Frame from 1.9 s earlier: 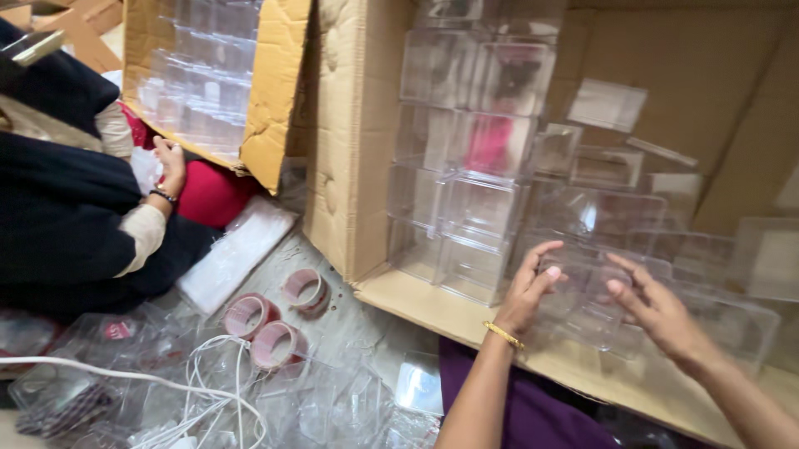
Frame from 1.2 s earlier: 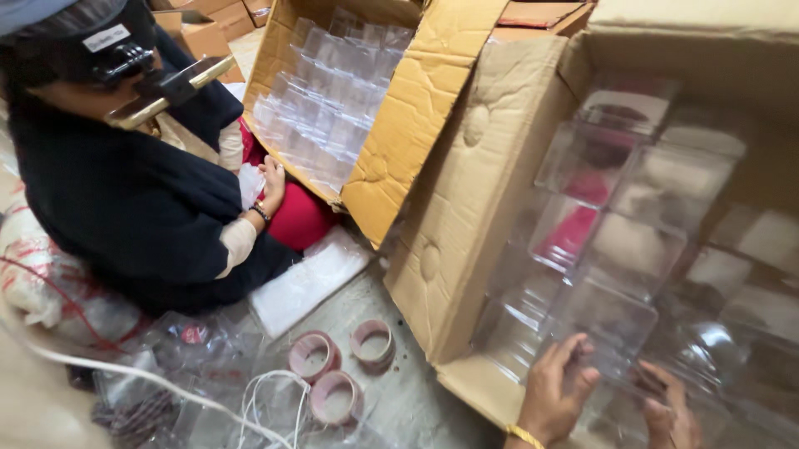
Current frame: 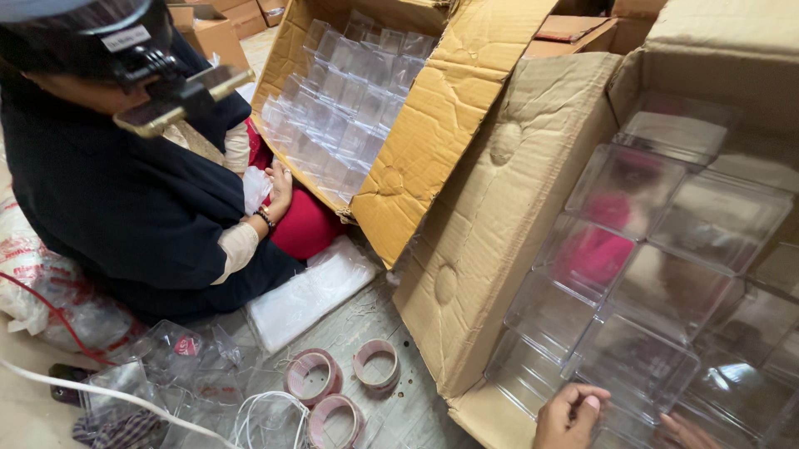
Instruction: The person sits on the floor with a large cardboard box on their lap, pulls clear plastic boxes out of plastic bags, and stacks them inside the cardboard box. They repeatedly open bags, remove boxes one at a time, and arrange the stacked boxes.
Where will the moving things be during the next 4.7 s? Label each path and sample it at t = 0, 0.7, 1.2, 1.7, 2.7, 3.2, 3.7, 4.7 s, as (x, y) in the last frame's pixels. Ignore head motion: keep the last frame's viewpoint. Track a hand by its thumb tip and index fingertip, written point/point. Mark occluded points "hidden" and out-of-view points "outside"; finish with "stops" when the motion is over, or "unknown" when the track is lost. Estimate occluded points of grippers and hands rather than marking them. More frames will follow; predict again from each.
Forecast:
clear plastic box: (628, 430) (645, 430) (631, 447) outside outside outside outside outside
left hand: (593, 398)/(602, 396) (602, 401)/(612, 400) (593, 399)/(603, 395) (617, 426)/(617, 421) outside outside outside outside
right hand: (646, 396)/(643, 372) (645, 418)/(637, 388) outside/(649, 407) outside outside outside outside outside

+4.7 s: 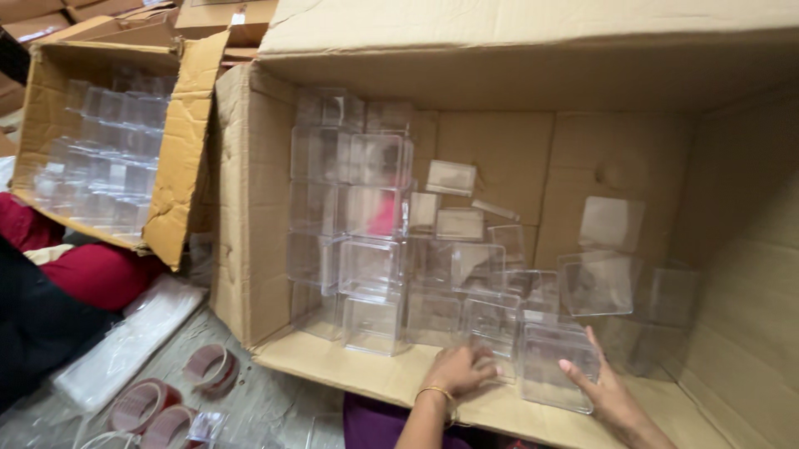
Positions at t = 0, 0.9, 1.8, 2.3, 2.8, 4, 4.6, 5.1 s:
clear plastic lid: hidden (464, 355) (505, 355) (509, 365) (547, 368) (478, 315) (482, 312) (484, 316)
small clear plastic box: (422, 210) (422, 210) (422, 210) (422, 210) (421, 208) (450, 310) (456, 311) (458, 313)
left hand: (496, 375)/(488, 357) (459, 321)/(466, 322) (482, 330)/(499, 337) (507, 362)/(517, 371) (432, 226)/(408, 202) (426, 303)/(472, 296) (437, 311)/(469, 293) (439, 315)/(471, 297)
right hand: (562, 364)/(589, 328) (560, 369)/(591, 331) (488, 386)/(535, 304) (490, 405)/(534, 331) (521, 414)/(574, 348) (467, 364)/(474, 275) (475, 361)/(485, 263) (478, 367)/(485, 271)

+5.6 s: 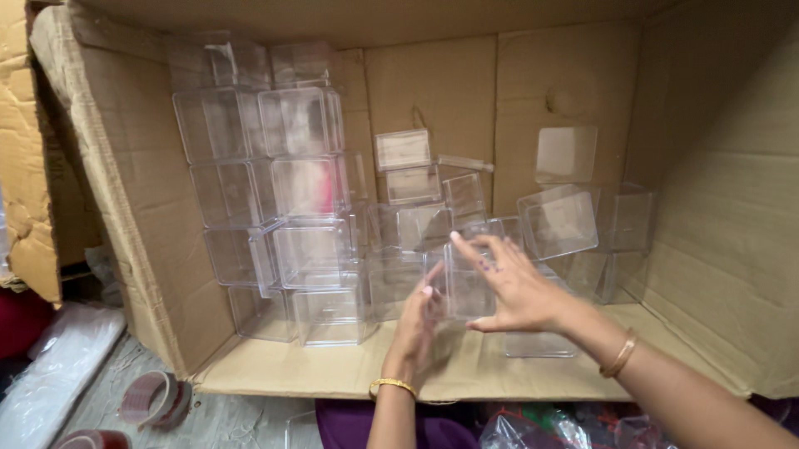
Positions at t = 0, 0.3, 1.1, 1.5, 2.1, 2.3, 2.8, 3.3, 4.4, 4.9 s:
clear plastic lid: (464, 282) (450, 297) (461, 293) stops
small clear plastic box: (443, 287) (441, 305) (457, 305) (463, 309) stops
bunch of translucent plastic bags: hidden hidden hidden hidden hidden hidden hidden outside outside (505, 366)
left hand: (424, 284)/(438, 262) (437, 291)/(417, 271) (421, 279)/(409, 252) (431, 276)/(415, 254) (431, 280)/(421, 264) (428, 279)/(419, 269) (421, 279)/(419, 270) (409, 280)/(409, 269) (435, 280)/(476, 282) (443, 282)/(485, 299)
right hand: (467, 333)/(452, 237) (447, 345)/(439, 259) (471, 317)/(465, 256) (508, 276)/(506, 241) (588, 278)/(609, 239) (590, 280)/(609, 239) (659, 289)/(652, 267) outside outside outside/(504, 441)

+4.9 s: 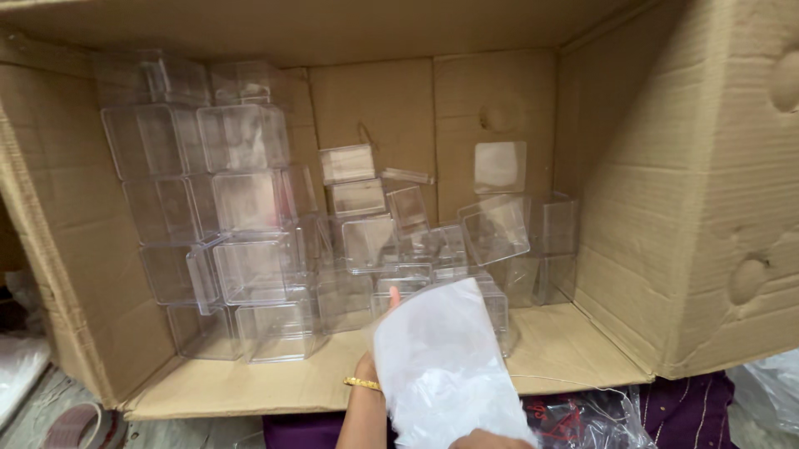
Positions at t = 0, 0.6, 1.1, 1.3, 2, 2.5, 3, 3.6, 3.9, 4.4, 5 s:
bunch of translucent plastic bags: (449, 368) (462, 366) (473, 349) (470, 350) (547, 278) (371, 353) (505, 240) (471, 335) (439, 381) (438, 407) (450, 412)
left hand: (394, 291)/(434, 306) (429, 286)/(462, 306) (452, 280)/(451, 282) (490, 342)/(482, 331) (432, 353)/(432, 331) unknown
right hand: outside/(450, 440) (466, 332)/(467, 317) (498, 306)/(493, 307) (496, 286)/(482, 280) (598, 243)/(589, 229) (434, 304)/(428, 290) (562, 219)/(550, 217) (498, 261)/(479, 265) (455, 323)/(455, 327) (455, 344)/(455, 350) (484, 349)/(474, 341)

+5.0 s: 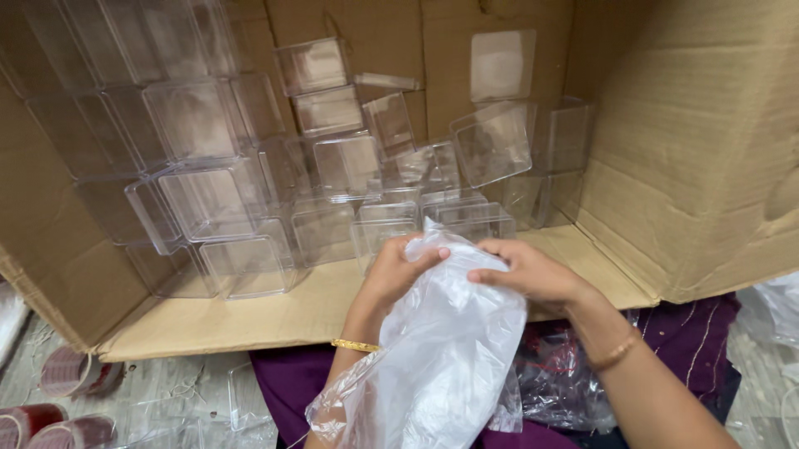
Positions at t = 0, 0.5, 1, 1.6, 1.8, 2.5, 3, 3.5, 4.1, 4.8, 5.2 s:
clear plastic box: (474, 231) (474, 231) (474, 231) (474, 231) (474, 231) (474, 231) (480, 227) (490, 208) (533, 204) hidden hidden
bunch of translucent plastic bags: (437, 343) (449, 342) (467, 335) (455, 344) (453, 339) (463, 350) (457, 321) (468, 296) (487, 306) (521, 303) (526, 296)
single translucent plastic bag: hidden hidden hidden hidden hidden (526, 311) (488, 264) (500, 233) (520, 241) (772, 111) outside
left hand: (447, 254)/(445, 247) (445, 258)/(444, 238) (463, 267)/(470, 239) (445, 267)/(457, 261) (459, 261)/(447, 250) (453, 284)/(450, 278) (438, 232)/(434, 209) (449, 190)/(446, 182) (474, 195)/(468, 191) (506, 211)/(511, 210) (513, 203)/(524, 206)
right hand: (474, 279)/(464, 270) (529, 258)/(522, 249) (525, 256)/(525, 244) (520, 257)/(518, 245) (533, 247)/(528, 237) (604, 254)/(580, 273) (518, 238)/(503, 204) (527, 169)/(520, 166) (560, 187)/(517, 200) unknown

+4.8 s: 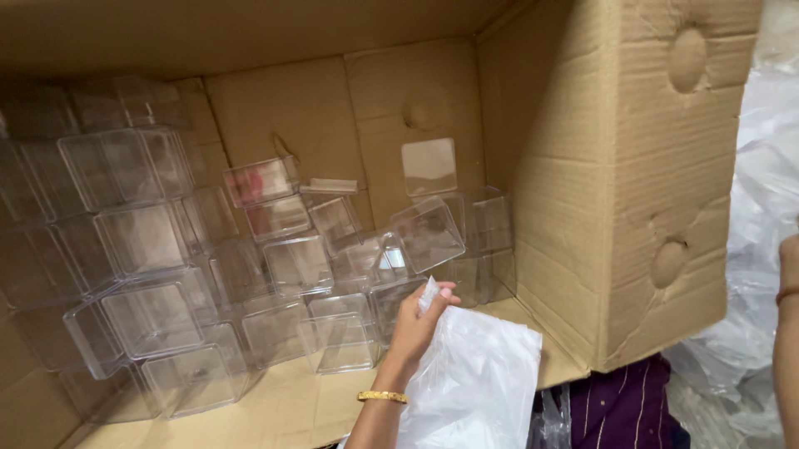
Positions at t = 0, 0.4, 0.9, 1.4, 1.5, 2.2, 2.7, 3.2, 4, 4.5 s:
clear square plastic box: (428, 234) (428, 234) (428, 234) (428, 234) (428, 234) (429, 231) (554, 224) (617, 231) (761, 180) hidden
bunch of translucent plastic bags: (472, 380) (474, 374) (462, 376) (446, 381) (425, 378) (417, 329) (496, 318) (551, 344) (540, 346) (530, 345)
single translucent plastic bag: (627, 199) (763, 101) hidden hidden hidden hidden hidden hidden hidden hidden
single translucent plastic bag: hidden hidden hidden (441, 340) (415, 347) (429, 274) (546, 272) (605, 238) (755, 174) (768, 143)
left hand: (446, 292)/(453, 289) (450, 285)/(463, 285) (438, 296)/(441, 290) (409, 281)/(425, 292) (393, 269)/(406, 287) (394, 226)/(383, 210) (488, 185)/(504, 190) (548, 211)/(547, 199) (564, 250)/(569, 257) (549, 243)/(559, 257)

